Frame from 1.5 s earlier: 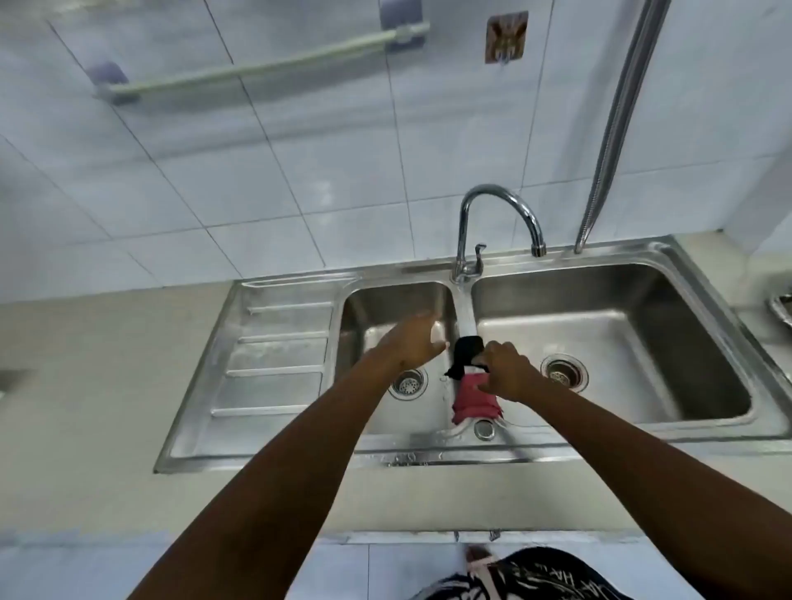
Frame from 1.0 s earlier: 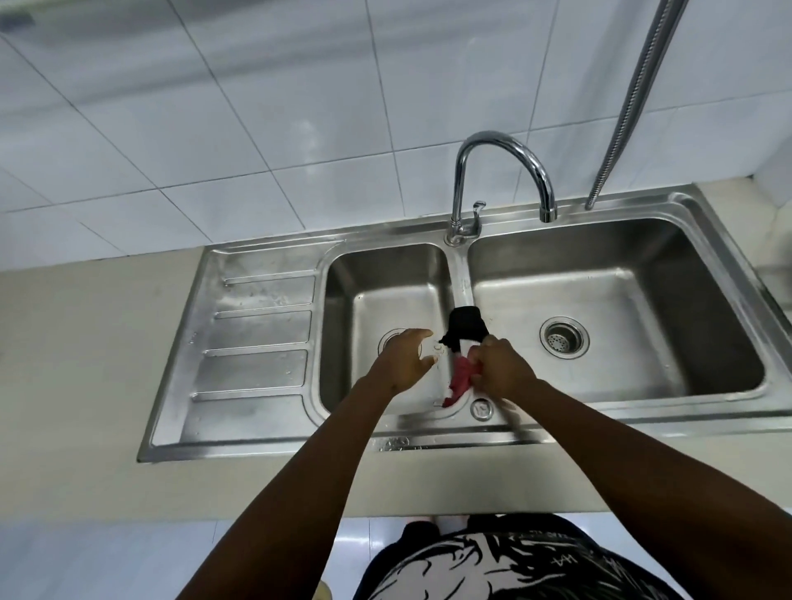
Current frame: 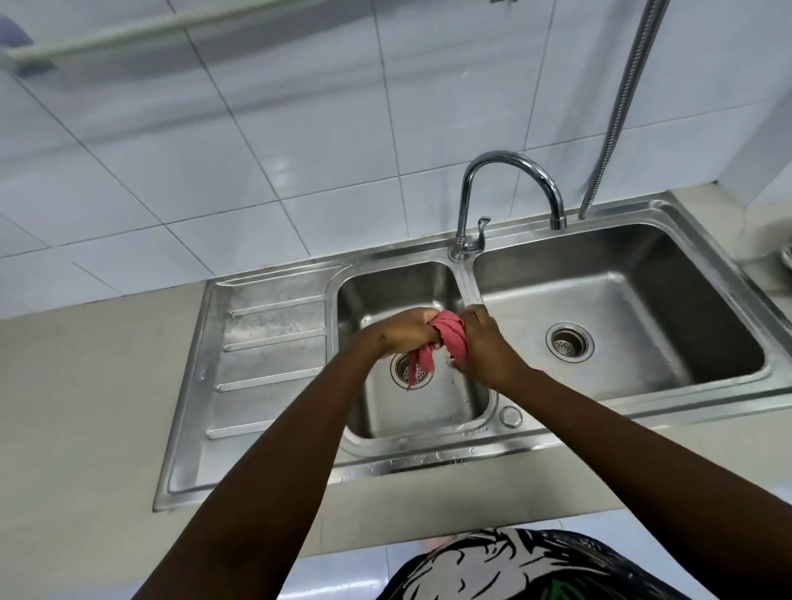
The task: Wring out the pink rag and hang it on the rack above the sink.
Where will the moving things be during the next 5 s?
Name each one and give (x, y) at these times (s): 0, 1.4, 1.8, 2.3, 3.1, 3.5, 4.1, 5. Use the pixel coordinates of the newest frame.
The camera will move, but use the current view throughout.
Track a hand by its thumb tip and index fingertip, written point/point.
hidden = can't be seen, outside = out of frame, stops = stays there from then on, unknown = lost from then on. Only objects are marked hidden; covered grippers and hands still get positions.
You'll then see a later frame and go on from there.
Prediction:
pink rag: (445, 334) (431, 302) (421, 301) (425, 294) (437, 309) (442, 313) (410, 308) (418, 308)
left hand: (440, 340)/(448, 340) (415, 308)/(405, 312) (417, 306)/(410, 322) (413, 301)/(408, 299) (409, 302)/(405, 298) (395, 286)/(398, 290) (390, 298)/(387, 288) (345, 293)/(356, 292)
right hand: (452, 366)/(456, 326) (450, 321)/(452, 315) (451, 312)/(441, 292) (438, 311)/(444, 306) (442, 293)/(446, 312) (440, 286)/(460, 299) (447, 254)/(450, 260) (460, 274)/(462, 275)

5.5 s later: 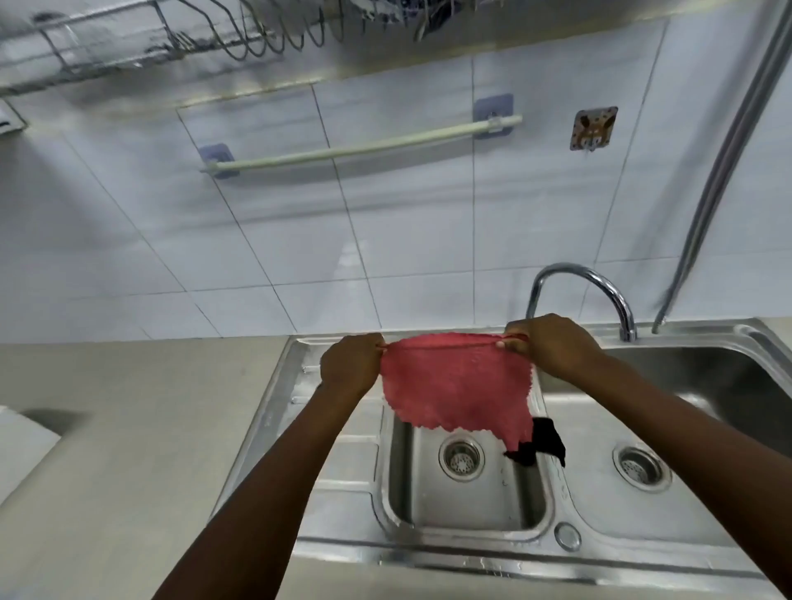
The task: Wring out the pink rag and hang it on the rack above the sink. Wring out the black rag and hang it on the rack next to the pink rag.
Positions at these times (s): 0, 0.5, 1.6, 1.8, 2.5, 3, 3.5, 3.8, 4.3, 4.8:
pink rag: (457, 382) (384, 169) (354, 189) (334, 190) (307, 193) stops
black rag: (542, 442) (542, 442) (542, 442) (542, 442) (542, 442) (542, 442) (542, 442) (542, 442) (530, 444) (554, 400)
left hand: (375, 350)/(383, 356) (295, 129)/(304, 108) (256, 156)/(270, 160) (223, 167)/(247, 154) (201, 178)/(225, 166) (277, 219)/(274, 190) (436, 339)/(437, 316) (490, 420)/(491, 401) (484, 450)/(480, 437) (499, 440)/(489, 412)
right hand: (495, 340)/(510, 350) (430, 96)/(423, 77) (387, 136)/(390, 148) (374, 147)/(377, 156) (365, 157)/(353, 152) (394, 185)/(383, 155) (515, 333)/(508, 311) (564, 426)/(558, 406) (541, 449)/(542, 438) (564, 392)/(557, 377)

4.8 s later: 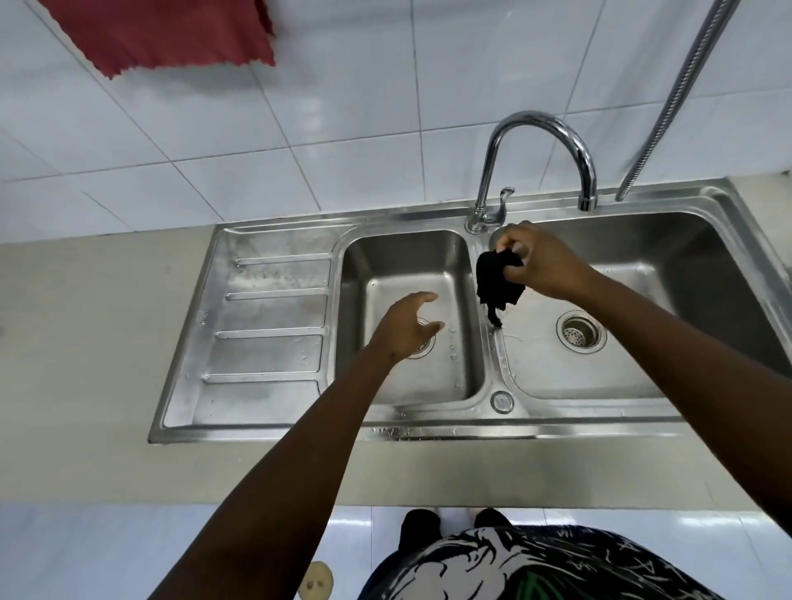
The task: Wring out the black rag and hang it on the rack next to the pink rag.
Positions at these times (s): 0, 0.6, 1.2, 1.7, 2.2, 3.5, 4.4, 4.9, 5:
black rag: (497, 281) (486, 284) (453, 270) (437, 258) (430, 251) (407, 233) (401, 269) (422, 272) (419, 273)
left hand: (439, 324)/(431, 296) (459, 302)/(468, 297) (441, 280)/(426, 285) (421, 258)/(411, 274) (412, 256)/(400, 258) (379, 228)/(373, 220) (369, 237)/(377, 249) (357, 216)/(361, 226) (361, 209)/(365, 218)
right hand: (508, 271)/(503, 256) (509, 277)/(501, 255) (481, 280)/(490, 271) (458, 277)/(451, 240) (450, 272)/(461, 266) (412, 269)/(423, 262) (440, 269)/(456, 261) (473, 287)/(465, 277) (463, 297)/(473, 286)

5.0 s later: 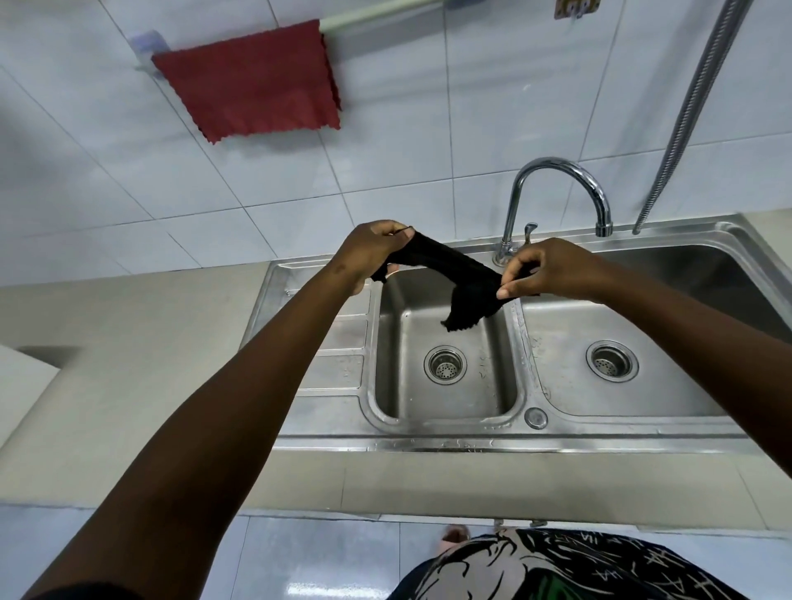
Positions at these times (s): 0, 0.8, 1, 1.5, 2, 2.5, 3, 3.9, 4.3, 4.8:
black rag: (460, 278) (480, 273) (467, 260) (455, 276) (447, 272) (393, 136) (365, 41) (366, 54) stops
left hand: (411, 230)/(414, 238) (370, 224)/(374, 228) (370, 220)/(382, 216) (375, 231)/(369, 243) (362, 231)/(357, 245) (266, 76)/(274, 94) (270, 25)/(282, 24) (264, 17)/(259, 25) (263, 22)/(258, 16) (297, 65)/(302, 56)
right hand: (498, 299)/(506, 291) (547, 222)/(536, 227) (556, 200)/(544, 206) (535, 215)/(531, 224) (529, 210)/(526, 222) (474, 20)/(464, 21) outside outside outside (463, 7)/outside

